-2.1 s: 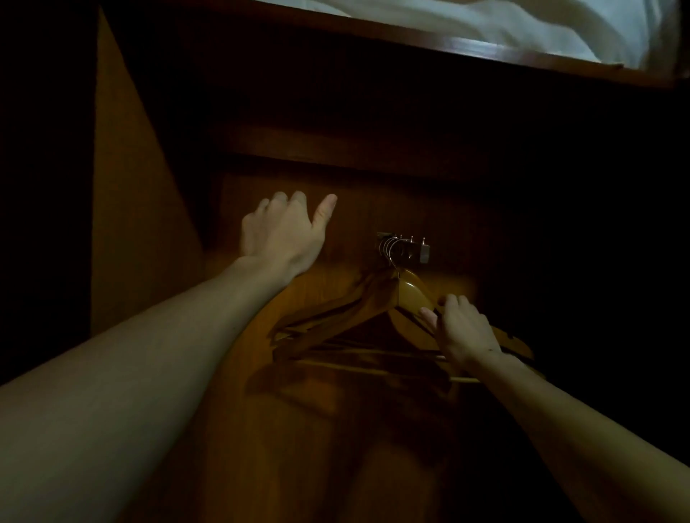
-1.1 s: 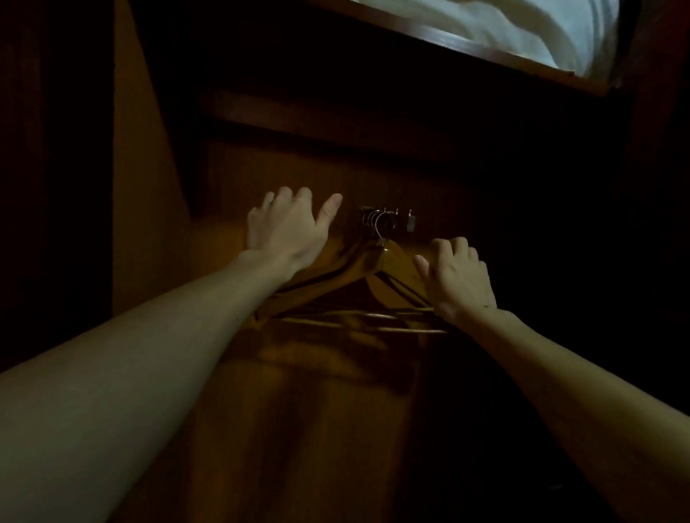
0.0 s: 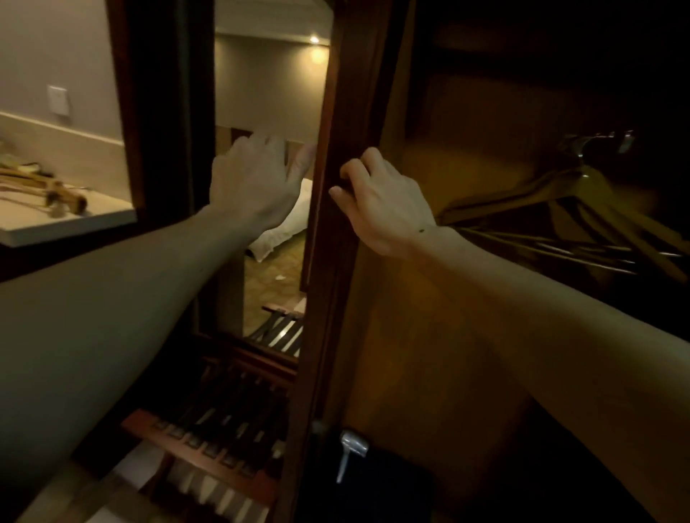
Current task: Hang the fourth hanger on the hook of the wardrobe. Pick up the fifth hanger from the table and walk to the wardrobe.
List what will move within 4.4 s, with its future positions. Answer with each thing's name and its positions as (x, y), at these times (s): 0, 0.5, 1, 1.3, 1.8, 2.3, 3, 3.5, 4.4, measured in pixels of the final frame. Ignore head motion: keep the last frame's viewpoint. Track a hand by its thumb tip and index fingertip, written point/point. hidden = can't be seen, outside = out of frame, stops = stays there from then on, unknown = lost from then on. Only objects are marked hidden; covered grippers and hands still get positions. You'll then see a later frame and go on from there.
slim wooden hanger: (22, 181) (22, 181) (22, 181) (22, 181) (22, 181) (22, 181) (22, 181) (22, 181) (64, 188)
left hand: (312, 142)/(283, 157) (94, 133)/(79, 156) outside outside outside outside outside (10, 139)/(7, 147) (45, 166)/(37, 179)
right hand: (332, 186)/(343, 171) (148, 198)/(165, 178) (30, 181)/(54, 167) (24, 170)/(47, 160) (26, 145)/(48, 142) (7, 152)/(29, 151) (2, 151)/(27, 153) (35, 147)/(53, 153) (53, 162)/(68, 174)

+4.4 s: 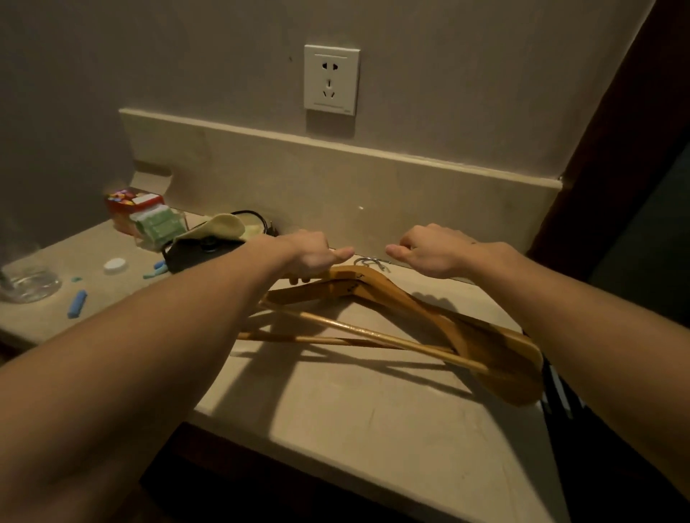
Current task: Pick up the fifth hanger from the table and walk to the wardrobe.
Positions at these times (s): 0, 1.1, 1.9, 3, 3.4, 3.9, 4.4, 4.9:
slim wooden hanger: (361, 277) (365, 237) (591, 128) hidden hidden hidden hidden hidden
left hand: (353, 250)/(323, 273) (345, 219)/(324, 253) (524, 91)/(472, 179) unknown
right hand: (383, 243)/(400, 261) (387, 243)/(401, 273) (683, 157)/outside unknown

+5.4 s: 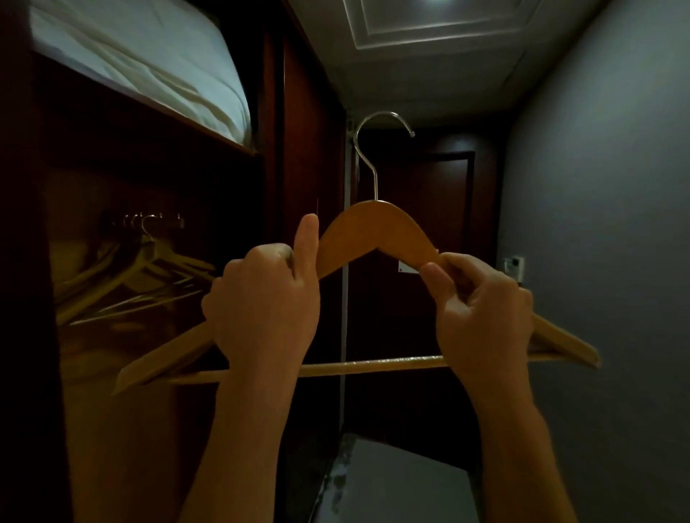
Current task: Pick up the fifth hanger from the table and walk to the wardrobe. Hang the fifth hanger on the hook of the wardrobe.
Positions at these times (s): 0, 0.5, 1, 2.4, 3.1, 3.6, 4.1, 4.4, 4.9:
slim wooden hanger: (377, 229) (355, 241) (325, 230) (169, 238) (162, 250) (165, 256) stops
left hand: (313, 218)/(299, 290) (319, 237)/(312, 281) (313, 229)/(308, 261) (168, 223)/(163, 241) (158, 224)/(159, 244) (160, 229)/(153, 246) (169, 233)/(162, 251) (174, 239)/(168, 254) (175, 260)/(169, 276)
right hand: (426, 264)/(421, 256) (384, 261)/(384, 257) (353, 243)/(346, 241) (194, 250)/(186, 244) (185, 258)/(176, 257) (184, 263)/(178, 263) (193, 256)/(189, 251) (201, 253)/(195, 243) (196, 274)/(188, 261)

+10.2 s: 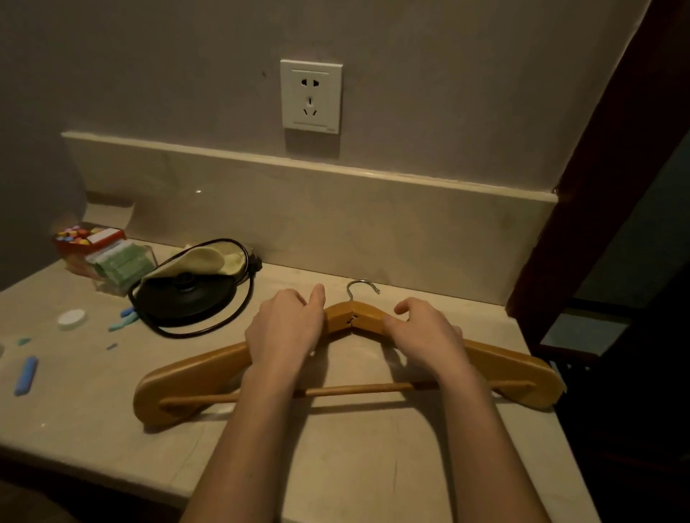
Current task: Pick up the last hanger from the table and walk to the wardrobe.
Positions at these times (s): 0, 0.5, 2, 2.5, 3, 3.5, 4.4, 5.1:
wide-shouldered wooden hanger: (353, 319) (354, 315) (488, 321) (561, 376) (649, 423) outside hidden hidden
left hand: (321, 283)/(311, 314) (332, 282)/(316, 311) (585, 310)/(474, 238) (688, 360)/(537, 256) outside/(659, 392) outside unknown
right hand: (382, 312)/(393, 305) (382, 313)/(390, 313) (514, 402)/(549, 353) outside outside outside unknown

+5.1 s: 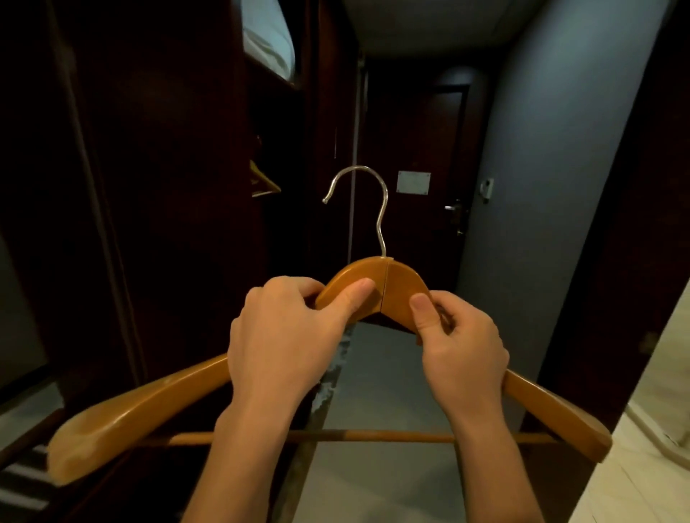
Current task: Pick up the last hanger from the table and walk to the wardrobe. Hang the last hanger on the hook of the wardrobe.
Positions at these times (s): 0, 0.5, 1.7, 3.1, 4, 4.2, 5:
wide-shouldered wooden hanger: (383, 289) (429, 244) (370, 189) (296, 169) (266, 163) stops
left hand: (374, 276)/(346, 314) (431, 231)/(402, 264) (370, 182)/(358, 199) (300, 163)/(291, 177) (269, 157)/(262, 167) (267, 162)/(259, 173) (268, 166)/(254, 168)
right hand: (420, 291)/(407, 310) (454, 249)/(437, 264) (379, 192)/(372, 201) (302, 170)/(293, 175) (270, 164)/(263, 169) (269, 166)/(260, 172) (271, 170)/(265, 166)

